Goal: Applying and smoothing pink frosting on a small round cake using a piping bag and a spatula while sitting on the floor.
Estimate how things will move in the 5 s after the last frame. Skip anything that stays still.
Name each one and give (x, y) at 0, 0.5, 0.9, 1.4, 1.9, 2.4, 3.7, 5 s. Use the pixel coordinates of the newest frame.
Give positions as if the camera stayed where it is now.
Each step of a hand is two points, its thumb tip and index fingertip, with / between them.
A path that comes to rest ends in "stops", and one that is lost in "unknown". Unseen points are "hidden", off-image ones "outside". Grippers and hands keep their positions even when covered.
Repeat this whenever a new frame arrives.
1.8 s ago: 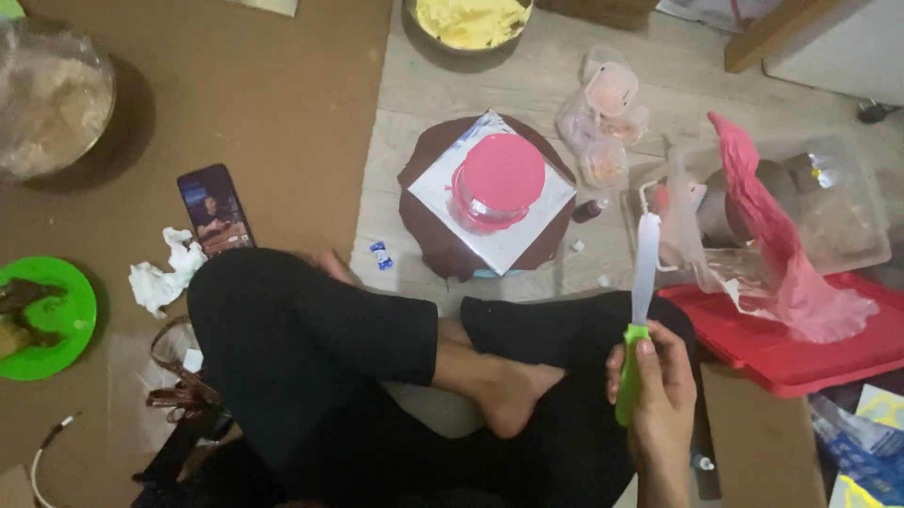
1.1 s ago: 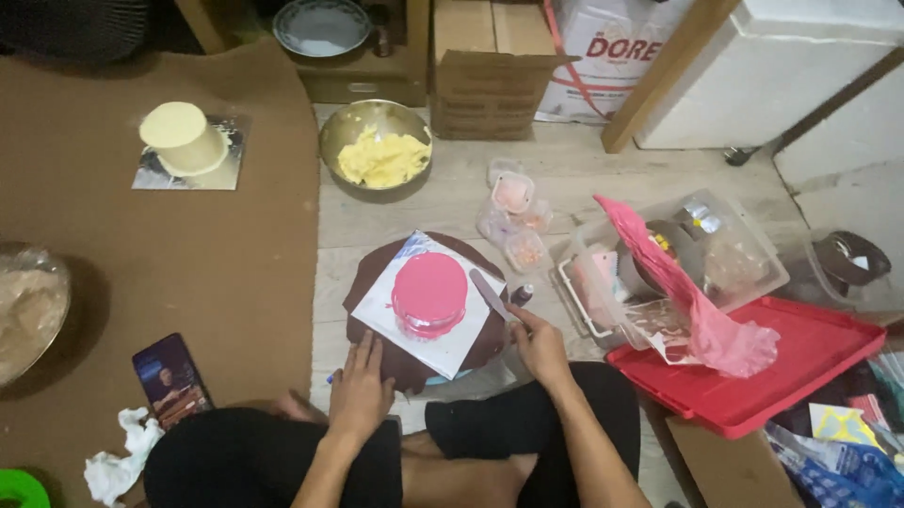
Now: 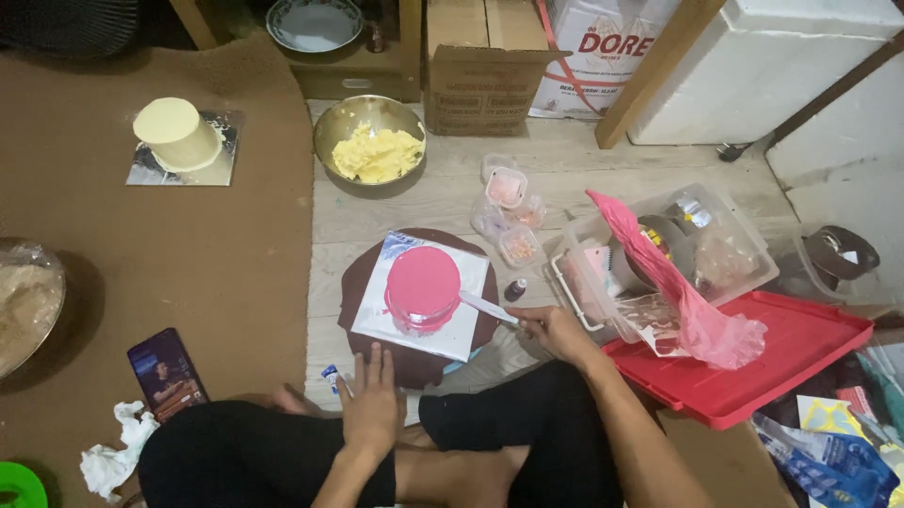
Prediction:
green-handled icing spatula: (506, 316) (508, 326) (506, 327) (505, 329) (494, 334) (482, 341) (441, 384) (487, 363)
pink frosted cake on square foil board: (422, 291) (421, 293) (419, 298) (418, 294) (415, 292) (416, 294) (400, 294) (400, 294)
cake turntable with brown mat: (420, 308) (421, 307) (420, 311) (420, 309) (416, 308) (416, 308) (395, 308) (413, 307)
left hand: (398, 398)/(382, 355) (444, 414)/(439, 378) (398, 385)/(385, 350) (411, 395)/(397, 362) (412, 395)/(409, 371) (396, 389)/(380, 356) (385, 359)/(384, 352) (348, 362)/(347, 344)
right hand: (529, 327)/(508, 312) (533, 333)/(509, 318) (532, 333)/(510, 321) (529, 336)/(508, 324) (522, 340)/(500, 331) (509, 345)/(485, 334) (460, 399)/(446, 378) (488, 376)/(479, 346)

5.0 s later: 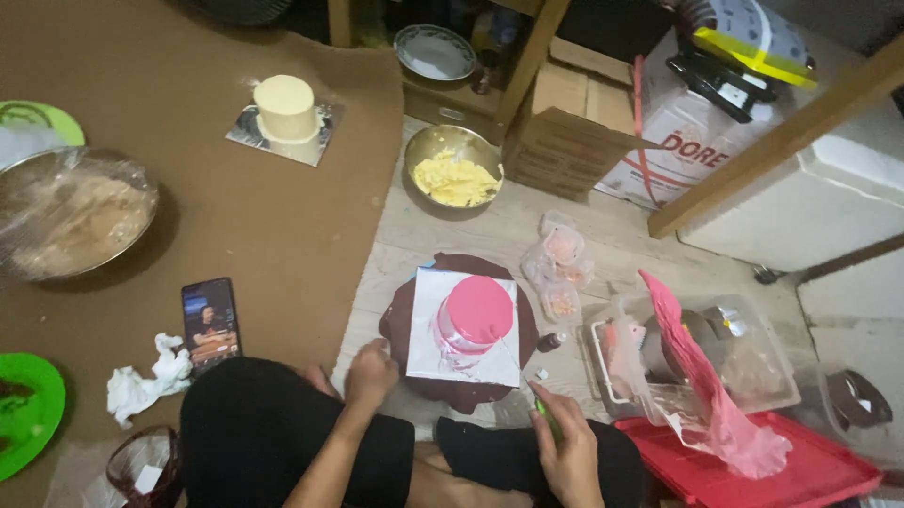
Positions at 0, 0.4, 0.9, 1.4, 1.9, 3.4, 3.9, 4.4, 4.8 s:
green-handled icing spatula: (538, 406) (495, 365) (496, 372) (494, 352) (480, 354) (518, 333) (534, 351) (528, 349) (489, 364)
left hand: (387, 365)/(388, 348) (401, 364)/(397, 358) (402, 366)/(396, 355) (405, 368)/(397, 357) (406, 367)/(399, 357) (411, 353)/(400, 343) (422, 364)/(408, 355) stops
right hand: (536, 419)/(535, 389) (506, 396)/(500, 363) (509, 407)/(503, 372) (508, 396)/(501, 358) (491, 394)/(487, 354) (541, 363)/(530, 339) (536, 377)/(538, 351) (530, 382)/(531, 354) (505, 397)/(499, 369)

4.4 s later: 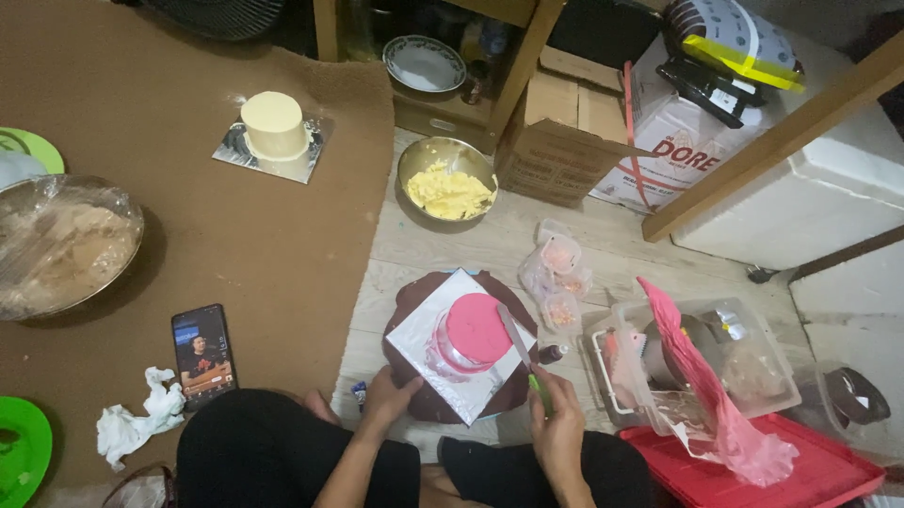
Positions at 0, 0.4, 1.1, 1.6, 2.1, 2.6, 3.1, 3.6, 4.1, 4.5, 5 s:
green-handled icing spatula: (528, 365) (490, 382) (478, 374) (501, 374) (509, 371) (535, 349) (524, 353) (521, 359) (516, 373) (513, 381) (508, 379)
left hand: (417, 383)/(401, 374) (417, 383)/(403, 372) (418, 382)/(403, 372) (417, 383)/(402, 372) (413, 380)/(401, 370) (399, 366)/(391, 353) (411, 394)/(392, 374) (410, 393)/(399, 376) (420, 414)/(424, 393) (418, 409)/(420, 402) (414, 407)/(416, 395)
right hand: (531, 398)/(531, 370) (507, 416)/(500, 387) (485, 405)/(483, 377) (501, 403)/(503, 379) (509, 401)/(514, 377) (547, 374)/(543, 350) (544, 382)/(534, 356) (533, 390)/(530, 366) (524, 402)/(523, 379) (518, 406)/(517, 382) (513, 408)/(514, 385)

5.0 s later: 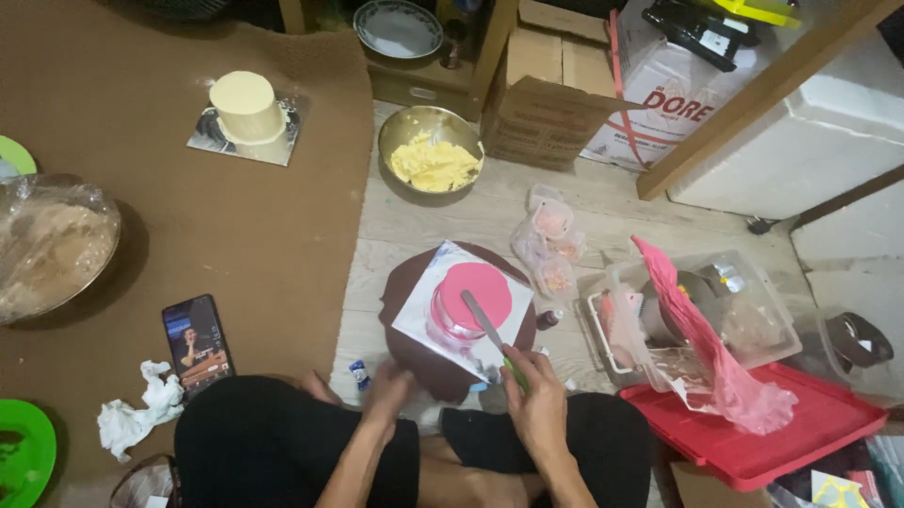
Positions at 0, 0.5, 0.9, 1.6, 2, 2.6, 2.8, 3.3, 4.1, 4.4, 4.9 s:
green-handled icing spatula: (499, 344) (501, 347) (501, 348) (500, 349) (499, 348) (489, 353) (489, 353) (485, 352) (517, 368) (527, 362) (522, 292)
pink frosted cake on square foil board: (469, 303) (469, 303) (472, 305) (476, 305) (475, 307) (481, 306) stops
left hand: (410, 380)/(412, 369) (411, 377)/(419, 377) (415, 373)/(423, 361) (409, 376)/(405, 354) (410, 377)/(411, 364) (413, 377)/(410, 359) (425, 376)/(426, 370) (415, 376)/(411, 361) (427, 373)/(428, 365) (424, 369)/(428, 368) (431, 389)/(425, 389)
right hand: (506, 373)/(505, 350) (506, 376)/(506, 352) (505, 376)/(507, 352) (502, 378)/(506, 354) (502, 380)/(507, 355) (492, 384)/(497, 359) (490, 383)/(496, 357) (486, 385)/(493, 356) (517, 376)/(515, 365) (526, 374)/(528, 360) (530, 308)/(526, 297)

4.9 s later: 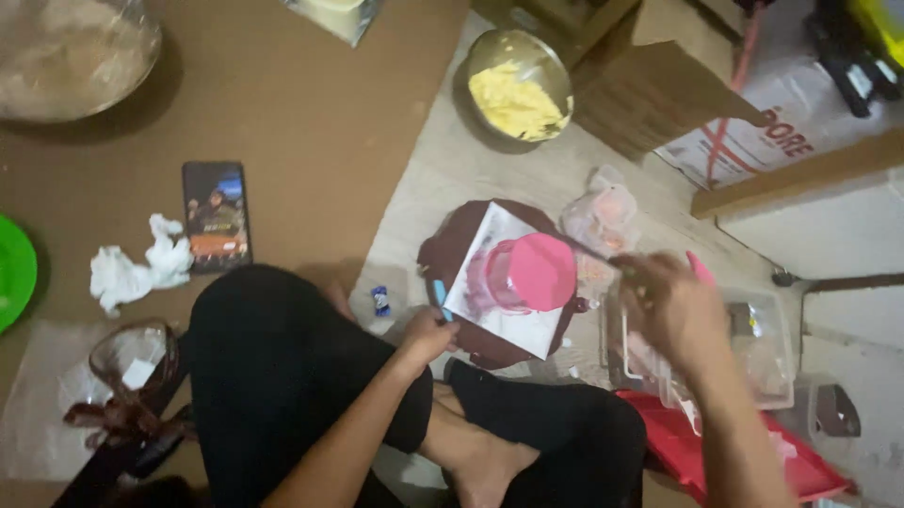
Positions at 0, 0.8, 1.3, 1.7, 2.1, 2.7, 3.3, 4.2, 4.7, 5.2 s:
green-handled icing spatula: (614, 264) (547, 241) (536, 242) (536, 245) (528, 247) (530, 249) (525, 251) (530, 253) (530, 256) (528, 233)
cake turntable with brown mat: (499, 284) (498, 282) (499, 281) (492, 275) (490, 274) (484, 272) (492, 273) stops
left hand: (456, 324)/(446, 322) (438, 295)/(425, 290) (454, 313)/(438, 305) (453, 304)/(427, 297) (456, 305)/(434, 293) (439, 286)/(410, 271) (452, 309)/(437, 304) (452, 293)/(432, 281) (443, 289)/(427, 272) (446, 308)/(432, 292)
right hand: (619, 283)/(615, 270) (541, 233)/(548, 248) (534, 239)/(541, 251) (533, 244)/(540, 260) (520, 248)/(525, 263) (516, 255)/(534, 259) (512, 257)/(528, 261) (519, 254)/(529, 258) (519, 261)/(526, 266) (515, 236)/(529, 241)

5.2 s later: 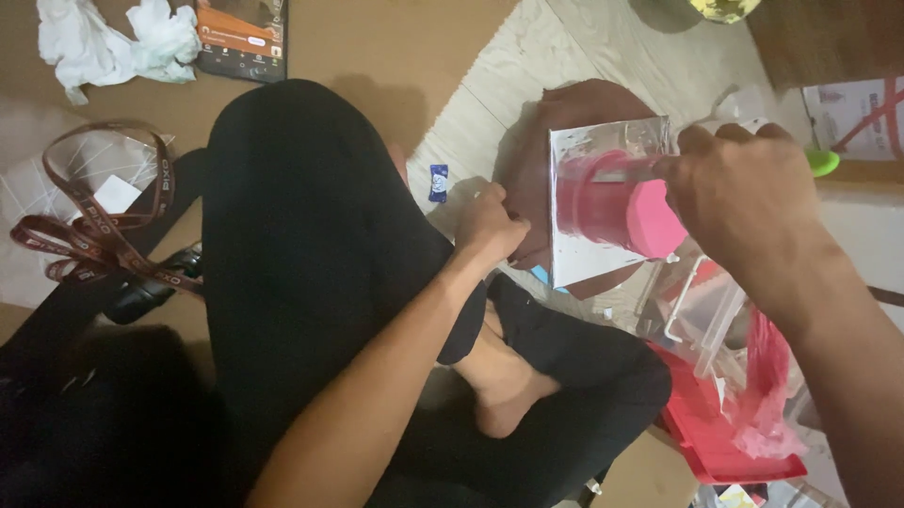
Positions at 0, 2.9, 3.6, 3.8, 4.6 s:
green-handled icing spatula: (699, 169) (831, 339) (817, 334) stops
pink frosted cake on square foil board: (626, 207) (671, 224) stops
cake turntable with brown mat: (590, 190) (645, 231) stops
left hand: (517, 222)/(501, 195) (622, 414)/(582, 394) (505, 194)/(529, 140) (503, 170)/(526, 146) (475, 172)/(487, 158)
right hand: (687, 167)/(699, 181) (814, 341)/(839, 341) (754, 451)/(790, 448) (778, 476)/(810, 473) (793, 461)/(806, 443)

